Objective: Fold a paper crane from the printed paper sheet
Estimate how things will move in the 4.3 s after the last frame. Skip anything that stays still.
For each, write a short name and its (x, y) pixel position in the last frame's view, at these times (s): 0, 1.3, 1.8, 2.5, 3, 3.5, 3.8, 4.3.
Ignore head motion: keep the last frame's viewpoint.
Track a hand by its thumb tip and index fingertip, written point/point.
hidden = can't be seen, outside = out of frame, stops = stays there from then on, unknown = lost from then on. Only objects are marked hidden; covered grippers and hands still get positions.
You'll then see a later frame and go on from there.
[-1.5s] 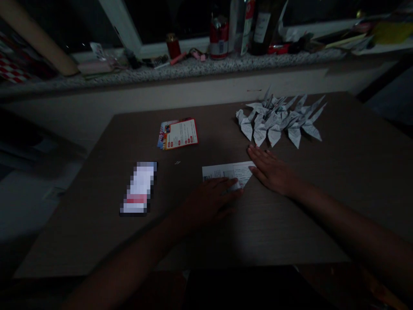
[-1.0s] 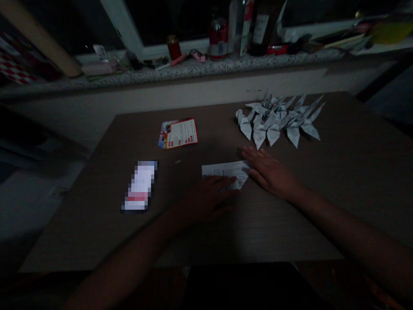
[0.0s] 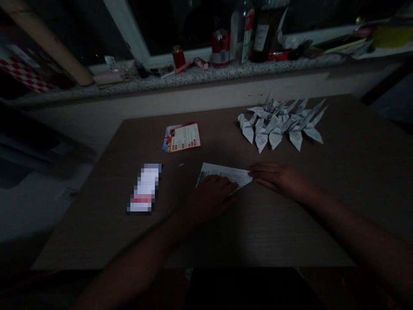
printed white paper sheet: (224, 176) (240, 174) (240, 174) (238, 173) (236, 172) (232, 173) stops
left hand: (236, 200)/(237, 188) (222, 178)/(220, 175) (225, 186)/(231, 178) (225, 194)/(230, 182) (233, 206)/(239, 193) (234, 206)/(239, 193) (234, 205)/(238, 195) (233, 205)/(240, 192)
right hand: (257, 180)/(248, 177) (251, 171)/(249, 162) (251, 179)/(246, 164) (263, 187)/(255, 185) (255, 171)/(254, 173) (239, 164)/(241, 165) stops

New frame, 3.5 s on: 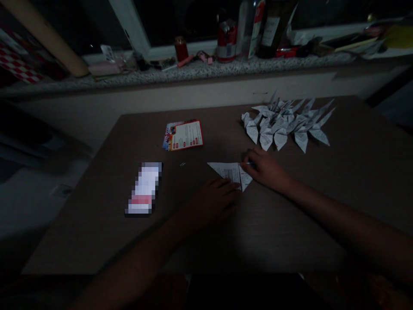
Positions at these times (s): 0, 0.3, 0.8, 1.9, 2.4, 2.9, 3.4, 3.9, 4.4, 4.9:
right hand: (243, 164)/(245, 165) (242, 163)/(245, 164) (241, 164)/(245, 164) (241, 163)/(243, 163) (241, 163)/(243, 163) (245, 187)/(234, 167) (244, 195)/(235, 170) (264, 181)/(262, 155) (259, 204)/(246, 181) (266, 186)/(259, 164)

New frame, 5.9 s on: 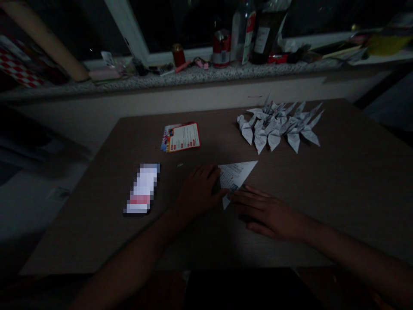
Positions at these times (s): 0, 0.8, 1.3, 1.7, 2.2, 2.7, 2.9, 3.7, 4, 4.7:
printed white paper sheet: (234, 177) (232, 179) (233, 180) (233, 180) (233, 180) (235, 172) (234, 170) (232, 166) (229, 165) (223, 173)
left hand: (227, 190)/(221, 170) (221, 194)/(229, 180) (226, 195)/(230, 182) (228, 194)/(230, 182) (228, 190)/(229, 182) (223, 180)/(225, 178) (222, 178)/(224, 175) (223, 176)/(225, 173) (218, 173)/(221, 168) (218, 180)/(222, 176)
right hand: (246, 229)/(229, 209) (245, 188)/(236, 181) (244, 191)/(236, 183) (245, 190)/(237, 184) (244, 184)/(237, 182) (242, 196)/(232, 185) (242, 191)/(232, 177) (235, 184)/(223, 175) (231, 179)/(224, 174) (237, 181)/(231, 178)

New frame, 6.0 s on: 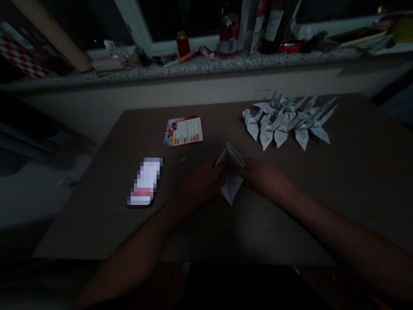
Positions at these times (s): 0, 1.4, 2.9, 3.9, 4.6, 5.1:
printed white paper sheet: (230, 174) (237, 180) (243, 192) (240, 183) (240, 185) (238, 193)
left hand: (224, 176)/(226, 173) (224, 174)/(227, 166) (229, 170)/(227, 171) (224, 168)/(223, 167) (224, 166)/(223, 169) (227, 169)/(224, 173)
right hand: (244, 176)/(227, 168) (246, 173)/(246, 172) (246, 178)/(233, 170) (253, 162)/(242, 163) (243, 168)/(241, 168) (239, 174)/(237, 175)

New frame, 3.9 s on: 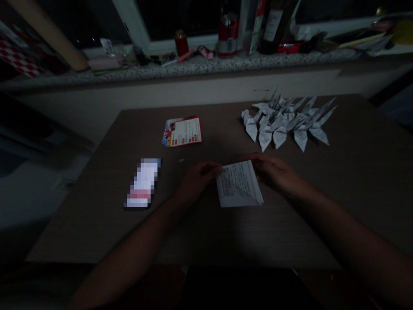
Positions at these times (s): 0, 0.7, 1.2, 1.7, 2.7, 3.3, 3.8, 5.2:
printed white paper sheet: (239, 184) (239, 187) (237, 195) (240, 193) (241, 182) (244, 181) (237, 166) (234, 178)
left hand: (223, 169)/(222, 168) (223, 168)/(222, 170) (226, 171)/(223, 175) (226, 171)/(223, 175) (232, 193)/(236, 177) (231, 193)/(234, 179) (230, 191)/(231, 179) (221, 185)/(229, 171)
right hand: (252, 163)/(241, 164) (242, 170)/(240, 169) (238, 175)/(236, 177) (240, 173)/(238, 175) (237, 186)/(229, 168) (247, 182)/(242, 160) (235, 195)/(228, 169) (254, 178)/(241, 168)

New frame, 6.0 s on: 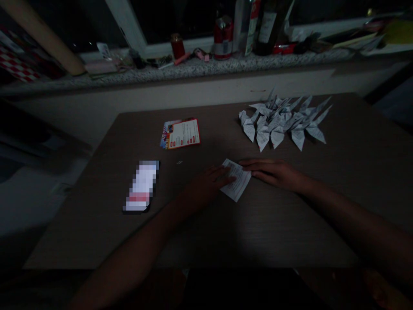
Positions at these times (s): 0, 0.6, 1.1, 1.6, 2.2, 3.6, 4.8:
left hand: (219, 184)/(234, 178) (233, 201)/(237, 179) (233, 199)/(239, 179) (237, 203)/(239, 188) (238, 207)/(240, 197) (238, 211)/(243, 194) (227, 209)/(243, 200)
right hand: (254, 176)/(241, 171) (254, 182)/(243, 179) (253, 183)/(243, 178) (245, 173)/(243, 173) (241, 169)/(243, 172) stops

